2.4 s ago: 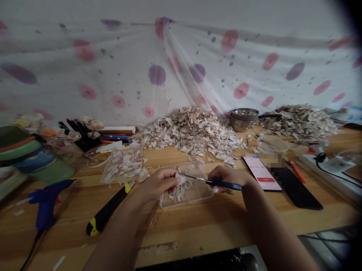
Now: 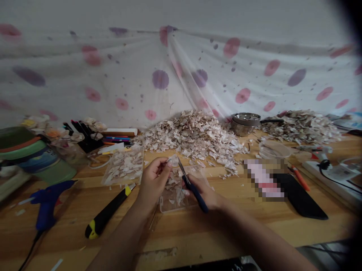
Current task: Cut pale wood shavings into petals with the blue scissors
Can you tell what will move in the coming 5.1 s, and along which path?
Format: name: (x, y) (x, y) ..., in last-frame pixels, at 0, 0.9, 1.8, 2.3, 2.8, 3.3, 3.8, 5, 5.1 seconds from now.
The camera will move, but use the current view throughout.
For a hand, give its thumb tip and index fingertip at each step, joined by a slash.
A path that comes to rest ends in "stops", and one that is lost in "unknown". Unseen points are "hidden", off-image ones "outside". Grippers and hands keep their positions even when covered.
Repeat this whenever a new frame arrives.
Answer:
blue-handled scissors: (189, 184) (191, 181) (191, 181) (194, 179) (195, 180) (197, 179) (199, 179) (206, 180) (206, 181)
pale wood shaving petal: (173, 161) (176, 165) (177, 165) (176, 164) (175, 164) (176, 164) (176, 165) (179, 171) (180, 171)
left hand: (173, 163)/(171, 162) (175, 165)/(175, 164) (174, 166)/(175, 165) (174, 165)/(173, 165) (174, 165)/(173, 165) (174, 166)/(173, 166) (174, 166)/(174, 168) (177, 171)/(178, 172) (177, 171)/(178, 173)
right hand: (181, 194)/(183, 188) (185, 189)/(185, 186) (186, 188)/(186, 186) (190, 185)/(193, 187) (190, 188)/(198, 188) (193, 189)/(198, 189) (194, 190)/(202, 189) (203, 189)/(212, 190) (203, 189)/(211, 189)

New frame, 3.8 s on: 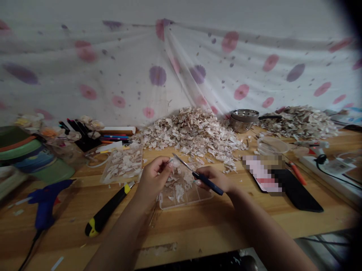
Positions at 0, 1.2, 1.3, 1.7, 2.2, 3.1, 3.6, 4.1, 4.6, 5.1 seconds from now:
blue-handled scissors: (197, 175) (204, 177) (205, 177) (208, 176) (197, 173) (196, 171) (198, 169) (197, 173) stops
pale wood shaving petal: (175, 163) (178, 168) (178, 169) (179, 171) (189, 185) (188, 177) (189, 171) (176, 160) stops
left hand: (173, 163)/(172, 165) (176, 168)/(177, 170) (176, 168)/(176, 170) (176, 171)/(176, 175) (184, 184)/(186, 187) (184, 177)/(187, 175) (187, 173)/(186, 173) (173, 164)/(174, 162) stops
right hand: (193, 186)/(201, 185) (202, 185)/(210, 186) (202, 185)/(210, 186) (205, 184)/(213, 185) (192, 182)/(195, 181) (190, 179)/(194, 179) (191, 175)/(194, 174) (193, 179)/(191, 181) (192, 183)/(193, 183) (190, 184)/(194, 182)

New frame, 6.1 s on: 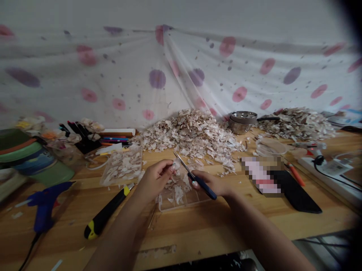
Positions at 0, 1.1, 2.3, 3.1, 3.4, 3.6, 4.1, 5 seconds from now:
blue-handled scissors: (193, 177) (197, 176) (202, 177) (206, 179) (207, 180) (208, 180) (207, 173) (204, 163)
pale wood shaving petal: (176, 165) (176, 166) (176, 169) (177, 173) (178, 175) (179, 175) (175, 164) (160, 152)
left hand: (174, 167)/(175, 165) (174, 168)/(175, 169) (175, 171)/(175, 173) (176, 174)/(176, 178) (176, 177)/(175, 182) (176, 176)/(177, 181) (170, 168)/(174, 167) (159, 156)/(162, 162)
right hand: (192, 186)/(194, 186) (196, 187)/(202, 186) (201, 188)/(206, 187) (205, 190)/(212, 189) (206, 190)/(213, 190) (208, 191)/(213, 190) (203, 181)/(212, 182) (202, 166)/(210, 165)

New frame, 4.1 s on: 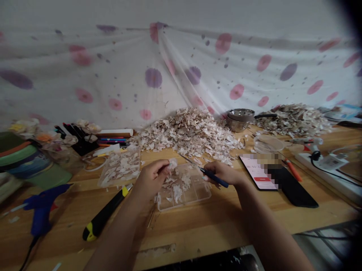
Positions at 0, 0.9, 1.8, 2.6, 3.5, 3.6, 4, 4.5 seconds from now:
blue-handled scissors: (205, 172) (202, 162) (201, 161) (200, 162) (200, 163) (200, 162) (202, 163) (200, 166)
pale wood shaving petal: (173, 163) (157, 152) hidden hidden hidden hidden hidden hidden
left hand: (168, 168)/(171, 167) (156, 156)/(160, 162) (118, 162)/(123, 166) (180, 182)/(188, 177) (183, 180)/(185, 181) (182, 178)/(185, 178) (178, 173)/(185, 174) (181, 174)/(187, 175)
right hand: (201, 180)/(210, 180) (199, 165)/(208, 163) (200, 164)/(205, 165) (201, 165)/(203, 163) (200, 166)/(203, 164) (199, 165)/(202, 164) (194, 170)/(197, 169) (191, 177)/(194, 171)

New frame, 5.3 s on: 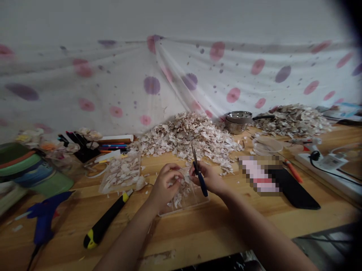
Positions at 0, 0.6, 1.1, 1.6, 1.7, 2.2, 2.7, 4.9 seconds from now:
blue-handled scissors: (197, 169) (199, 167) (201, 166) (202, 164) (201, 164) (203, 163) (214, 156) (233, 204)
left hand: (179, 177)/(183, 179) (163, 178)/(167, 182) (183, 183)/(189, 182) (175, 182)/(183, 178) (179, 185)/(186, 180) (178, 182)/(184, 180) (174, 189)/(184, 189) (173, 181)/(179, 179)
right hand: (190, 178)/(193, 174) (191, 173)/(195, 171) (193, 170)/(197, 169) (195, 169)/(198, 168) (195, 169)/(198, 169) (196, 168)/(198, 167) (209, 159)/(214, 164) unknown

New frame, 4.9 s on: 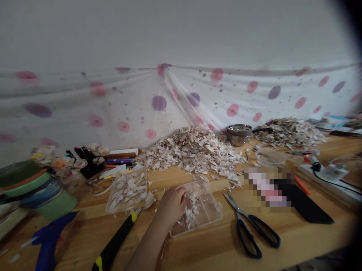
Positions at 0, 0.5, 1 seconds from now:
left hand: (184, 196)/(189, 194) (184, 196)/(189, 195) (210, 210)/(216, 208)

